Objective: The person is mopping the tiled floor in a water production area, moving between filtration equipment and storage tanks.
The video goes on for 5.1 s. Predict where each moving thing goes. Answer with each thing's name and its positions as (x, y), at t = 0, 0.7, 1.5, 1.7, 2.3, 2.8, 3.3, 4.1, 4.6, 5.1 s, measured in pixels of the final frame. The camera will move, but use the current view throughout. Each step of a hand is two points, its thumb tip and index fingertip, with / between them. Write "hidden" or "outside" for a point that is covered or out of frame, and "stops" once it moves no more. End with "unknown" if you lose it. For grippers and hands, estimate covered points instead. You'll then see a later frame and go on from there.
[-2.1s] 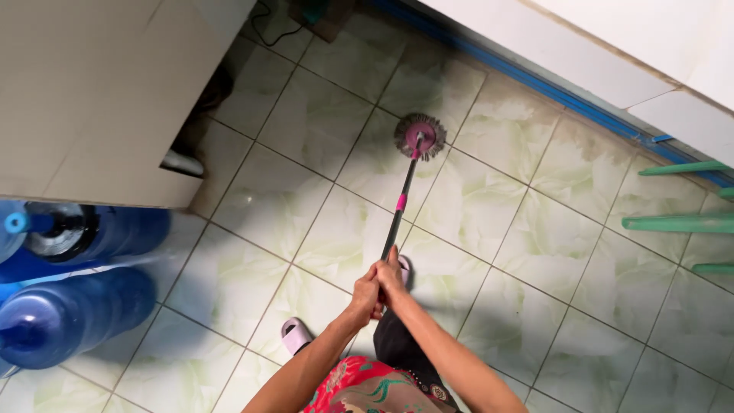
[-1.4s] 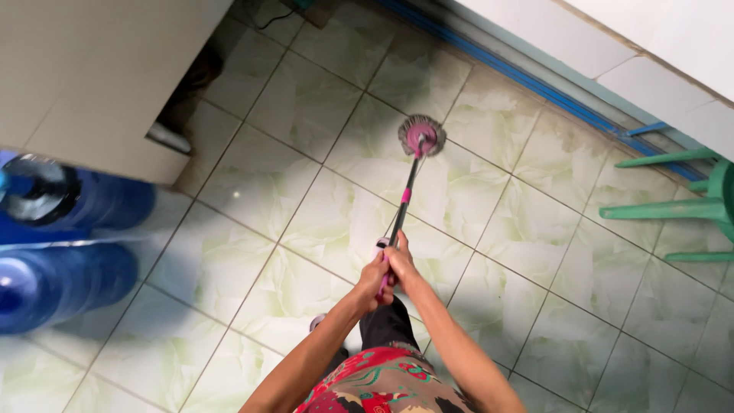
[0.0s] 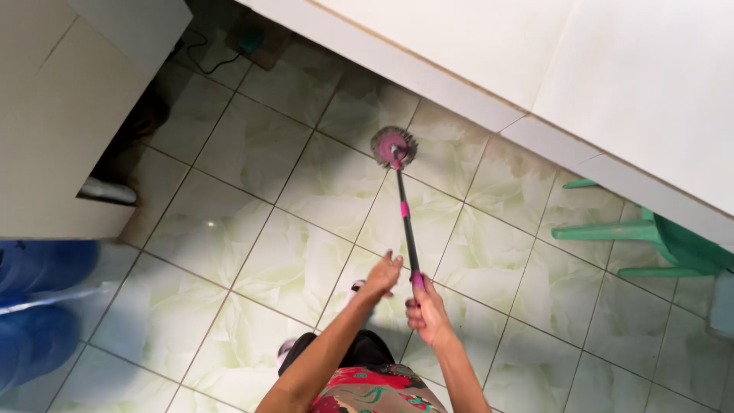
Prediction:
pink and gray spin mop: (405, 209) (415, 124) (400, 190) (385, 165) (343, 81) (404, 159) (409, 172) (322, 108) (336, 120) (282, 78)
left hand: (401, 257)/(395, 251) (427, 168)/(410, 164) (445, 237)/(419, 228) (429, 204)/(405, 199) (383, 126)/(371, 130) (453, 183)/(471, 185) (461, 193)/(474, 196) (368, 137)/(380, 142) (387, 146)/(404, 151) (330, 108)/(331, 109)
right hand: (415, 287)/(417, 273) (431, 172)/(430, 164) (460, 255)/(452, 239) (443, 218)/(435, 205) (386, 122)/(382, 115) (482, 186)/(467, 180) (489, 192)/(475, 189) (382, 138)/(375, 136) (403, 140)/(393, 135) (335, 107)/(330, 102)

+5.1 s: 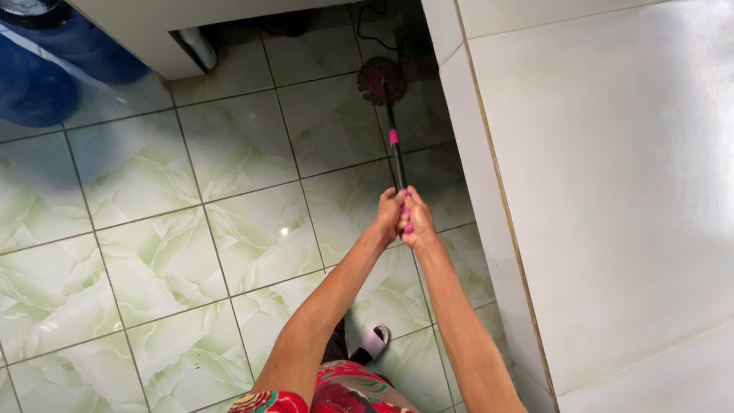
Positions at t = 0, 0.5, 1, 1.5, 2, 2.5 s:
pink and gray spin mop: (393, 137) (389, 198) (390, 182) (381, 289) (343, 350) (276, 323)
left hand: (404, 190)/(404, 191) (407, 268)/(400, 253) (394, 244)/(394, 231) (416, 348)/(425, 356) (400, 382)/(411, 392) (327, 339)/(335, 348)
right hand: (407, 195)/(409, 185) (413, 275)/(412, 261) (398, 246)/(401, 233) (425, 363)/(420, 341) outside/(396, 403) (324, 386)/(313, 366)

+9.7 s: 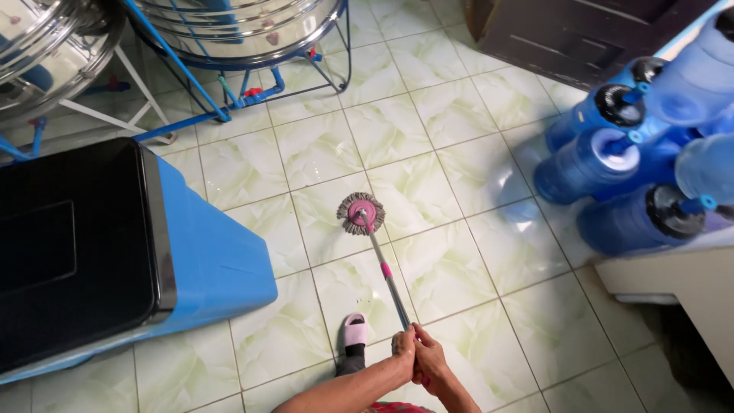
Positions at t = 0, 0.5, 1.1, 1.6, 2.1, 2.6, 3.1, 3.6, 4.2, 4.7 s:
pink and gray spin mop: (385, 270) (372, 179) (391, 227) (367, 156) (341, 77) (351, 124) (353, 169) (338, 128) (330, 90) (335, 172)
left hand: (411, 324)/(421, 339) (392, 219)/(400, 230) (421, 276)/(423, 280) (398, 198)/(399, 201) (362, 113)/(359, 118) (380, 162)/(369, 166) (384, 214)/(374, 214) (363, 177)/(353, 177) (351, 139)/(344, 140) (388, 208)/(395, 216)
right hand: (413, 336)/(413, 324) (395, 222)/(393, 216) (428, 282)/(420, 272) (401, 197)/(394, 192) (362, 105)/(356, 103) (384, 156)/(381, 156) (388, 217)/(383, 217) (366, 177)/(361, 181) (354, 127)/(351, 132) (392, 196)/(387, 204)

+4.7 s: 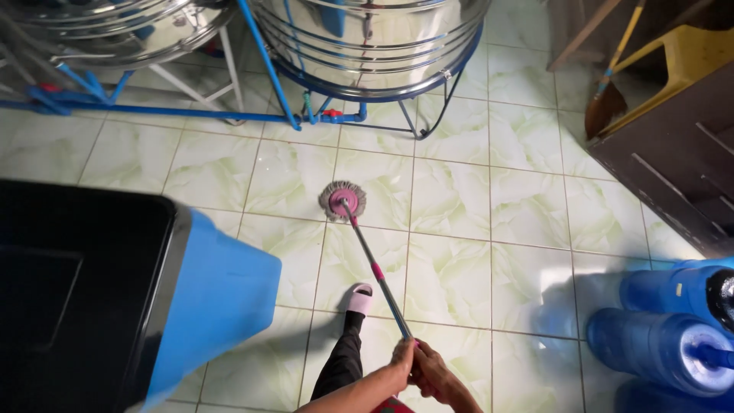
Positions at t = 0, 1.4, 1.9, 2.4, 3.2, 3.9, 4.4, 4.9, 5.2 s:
pink and gray spin mop: (376, 271) (357, 191) (402, 222) (358, 187) (361, 163) (374, 172) (482, 257) (503, 209) (514, 143)
left hand: (412, 333)/(416, 341) (394, 233)/(405, 238) (452, 247)/(466, 251) (402, 212)/(415, 216) (401, 200)/(390, 206) (402, 217)/(390, 218) (484, 317)/(471, 307) (497, 257)/(487, 259) (501, 184)/(499, 189)
right hand: (416, 341)/(409, 339) (397, 227)/(395, 224) (465, 240)/(455, 243) (413, 203)/(406, 204) (411, 191)/(407, 195) (414, 213)/(408, 212) (502, 327)/(494, 318) (507, 266)/(503, 262) (513, 183)/(510, 182)

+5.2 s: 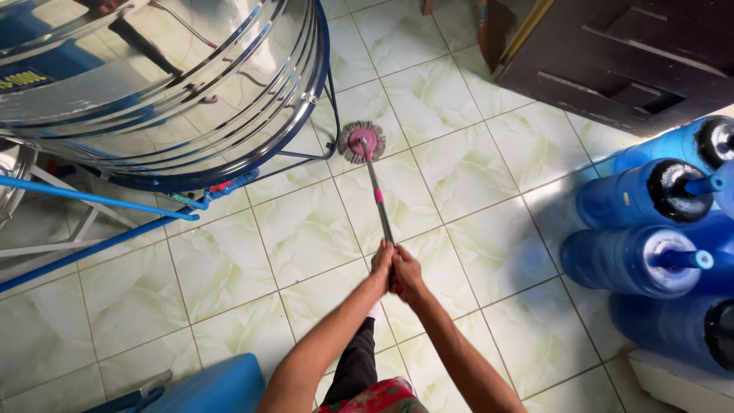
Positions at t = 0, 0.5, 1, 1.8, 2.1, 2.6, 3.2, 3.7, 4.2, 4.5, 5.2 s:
pink and gray spin mop: (378, 195) (380, 205) (436, 333) (448, 198) (454, 237) (448, 371) (505, 297) (509, 358) (562, 316) (596, 299) (465, 326)
left hand: (389, 243)/(392, 241) (391, 256)/(398, 260) (449, 409)/(441, 389) (438, 250)/(433, 243) (441, 292)/(437, 281) outside (475, 342)/(476, 347) (462, 405)/(466, 395) (520, 347)/(516, 357) (548, 332)/(547, 331) (401, 342)/(406, 331)
right hand: (396, 252)/(395, 244) (398, 264)/(398, 255) outside/(456, 411) (443, 258)/(446, 249) (448, 303)/(449, 293) outside (483, 362)/(484, 351) outside/(469, 409) (527, 364)/(528, 359) (571, 349)/(563, 340) (422, 331)/(424, 334)

